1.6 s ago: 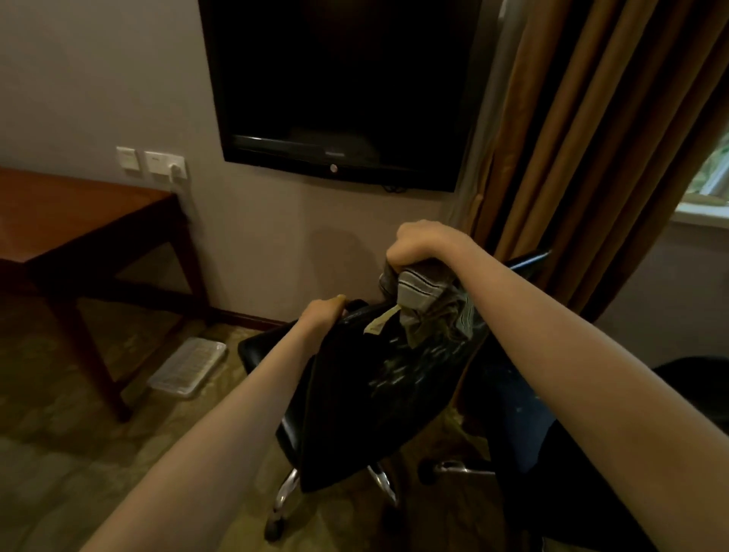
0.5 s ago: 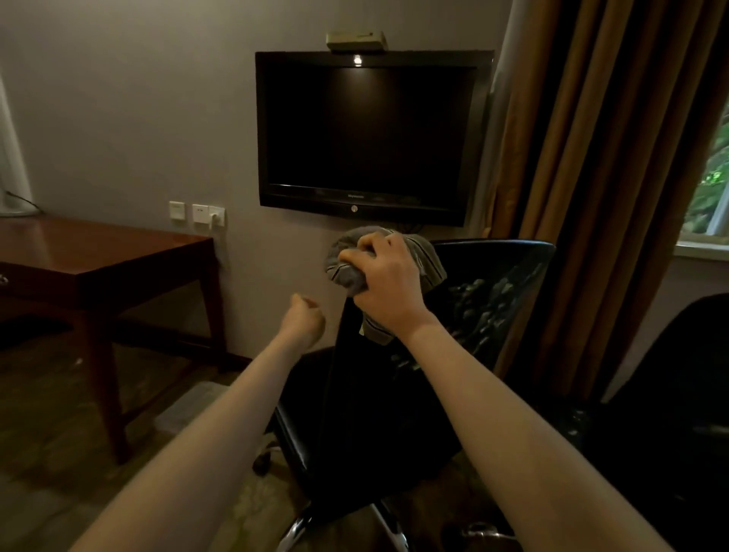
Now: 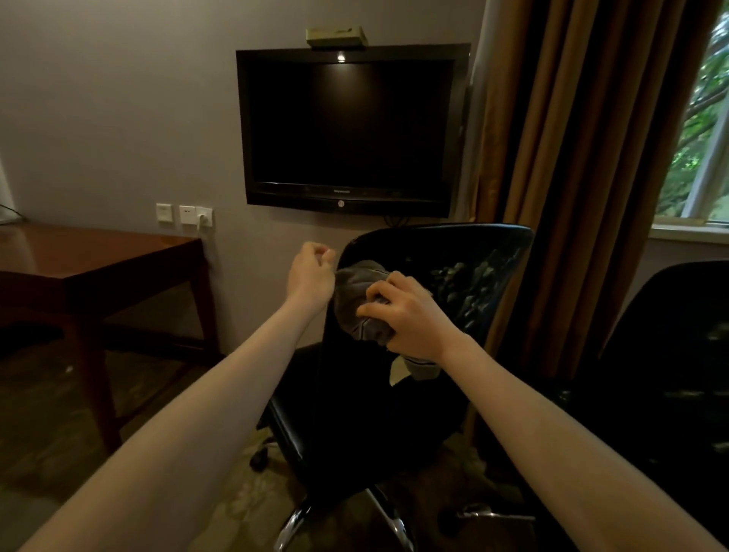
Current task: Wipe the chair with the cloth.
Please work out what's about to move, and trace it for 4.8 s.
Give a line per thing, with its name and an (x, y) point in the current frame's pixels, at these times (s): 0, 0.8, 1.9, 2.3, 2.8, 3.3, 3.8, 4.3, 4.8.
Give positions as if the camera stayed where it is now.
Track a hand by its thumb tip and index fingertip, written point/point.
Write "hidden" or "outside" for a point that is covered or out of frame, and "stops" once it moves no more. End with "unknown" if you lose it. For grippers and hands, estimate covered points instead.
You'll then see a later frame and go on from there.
grey striped cloth: (364, 298) (370, 282) (360, 364) (336, 266) (306, 388) (270, 303) (317, 405) (363, 254) (352, 347)
black office chair: (399, 370) (394, 355) (381, 353) (371, 351) (379, 348) (376, 340) stops
left hand: (326, 251)/(325, 248) (347, 241)/(352, 242) (296, 269)/(305, 252) (273, 280)/(264, 255) (246, 305)/(251, 277) (261, 324)/(248, 287) (300, 402)/(312, 382) (348, 260)/(348, 237) (327, 347)/(336, 332)
right hand: (379, 337)/(362, 312) (371, 302)/(376, 274) (360, 371)/(338, 355) (338, 278)/(332, 254) (306, 397)/(293, 379) (272, 305)/(274, 288) (329, 411)/(315, 381) (368, 250)/(370, 235) (359, 358)/(350, 331)

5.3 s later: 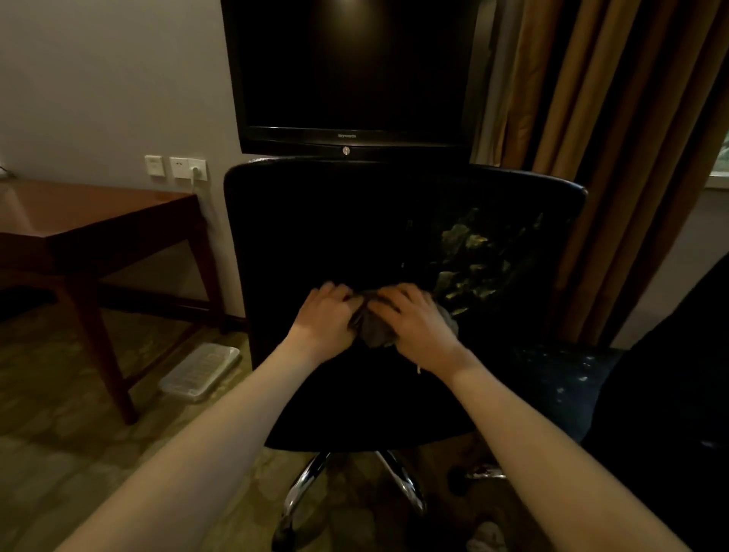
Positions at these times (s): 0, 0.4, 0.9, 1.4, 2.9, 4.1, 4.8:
grey striped cloth: (379, 321) (417, 220) (394, 332) (421, 319) (553, 224) (599, 227) (486, 330)
left hand: (358, 314)/(366, 290) (386, 224)/(395, 189) (354, 347)/(375, 323) (396, 306)/(415, 284) (502, 227)/(531, 200) (573, 224)/(560, 224) (456, 331)/(462, 325)
right hand: (397, 334)/(372, 304) (422, 227)/(421, 194) (407, 344)/(391, 312) (439, 327)/(418, 296) (558, 231)/(568, 192) (593, 243)/(599, 208) (484, 333)/(484, 324)

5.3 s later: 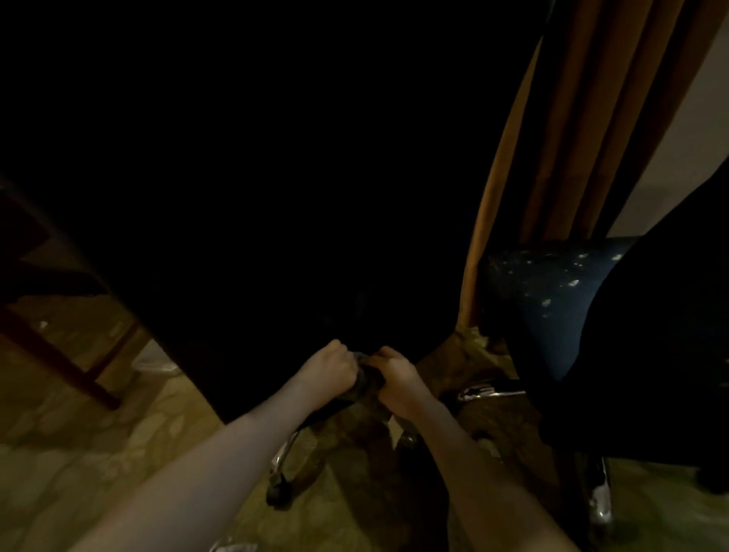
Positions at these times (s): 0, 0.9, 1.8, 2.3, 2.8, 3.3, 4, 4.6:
grey striped cloth: (366, 379) (332, 399) (355, 384) (489, 277) (484, 254) (431, 251) (349, 362) (188, 316)
black office chair: (290, 182) (290, 182) (290, 182) (290, 182) (257, 219) (228, 231) (242, 216) (297, 221)
left hand: (339, 369)/(346, 357) (297, 391)/(307, 380) (320, 370)/(331, 355) (364, 257)/(388, 231) (282, 309)/(310, 276) (279, 315)/(309, 280) (238, 389)/(268, 354) (184, 324)/(157, 303)
right hand: (376, 366)/(363, 365) (339, 387)/(326, 374) (364, 373)/(348, 350) (516, 292)/(514, 268) (512, 274)/(513, 232) (434, 287)/(442, 235) (346, 384)/(343, 343) (192, 317)/(169, 295)

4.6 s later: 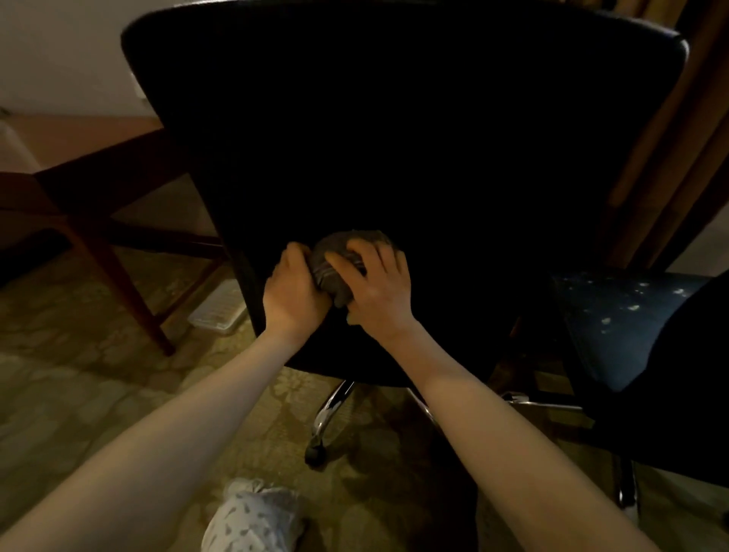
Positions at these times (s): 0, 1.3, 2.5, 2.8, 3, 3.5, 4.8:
grey striped cloth: (345, 264) (628, 319) outside outside outside outside (718, 187)
black office chair: (672, 381) (672, 381) outside outside outside outside outside
left hand: (327, 273)/(306, 252) (628, 241)/(626, 237) outside outside outside outside (639, 192)/(649, 153)
right hand: (346, 266)/(337, 245) (649, 313)/(634, 280) outside outside outside (719, 229)/(697, 204) (719, 191)/outside

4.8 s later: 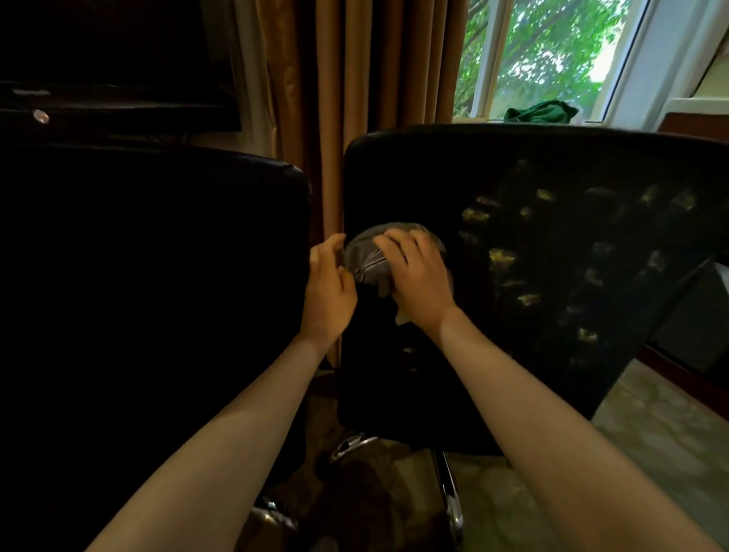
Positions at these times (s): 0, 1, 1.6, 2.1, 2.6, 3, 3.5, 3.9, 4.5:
grey striped cloth: (385, 258) (374, 319) (369, 370) (411, 331) (494, 176) (452, 290) (462, 208) (444, 208) (510, 218)
left hand: (343, 267)/(340, 235) (351, 331)/(345, 315) (337, 367)/(337, 351) (383, 339)/(392, 308) (459, 167)/(479, 148) (422, 291)/(437, 285) (428, 199)/(449, 187) (405, 214)/(415, 213) (472, 203)/(493, 201)
right hand: (387, 261)/(383, 234) (376, 330)/(371, 305) (377, 411)/(360, 379) (415, 371)/(407, 315) (506, 182)/(511, 153) (460, 322)/(445, 283) (479, 229)/(469, 191) (458, 228)/(436, 203) (534, 232)/(518, 197)

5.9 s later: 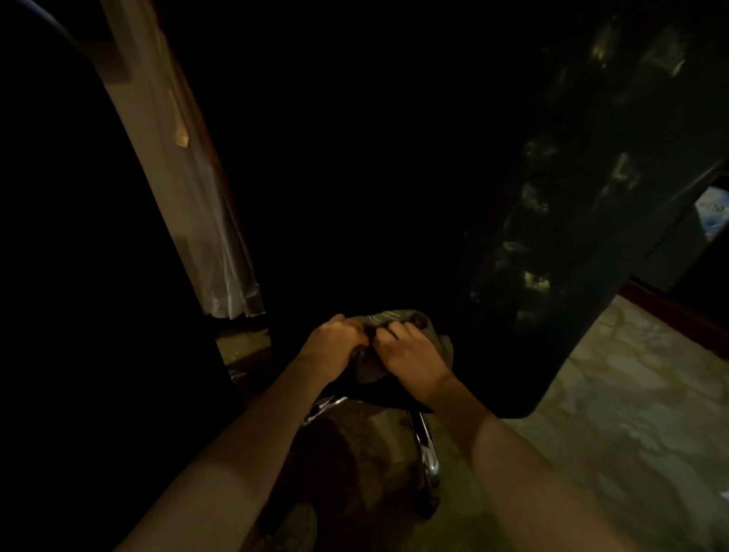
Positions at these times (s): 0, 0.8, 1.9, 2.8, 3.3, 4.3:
grey striped cloth: (382, 341) (362, 302) (437, 331) (607, 19) (505, 228) (659, 178)
left hand: (359, 336)/(372, 340) (330, 308)/(345, 301) (421, 316)/(446, 302) (517, 50)/(584, 8) (430, 258)/(473, 230) (580, 188)/(616, 172)
right hand: (382, 350)/(382, 349) (368, 309)/(356, 290) (476, 346)/(450, 296) (647, 96)/outside (537, 254)/(522, 207) (657, 207)/(680, 146)

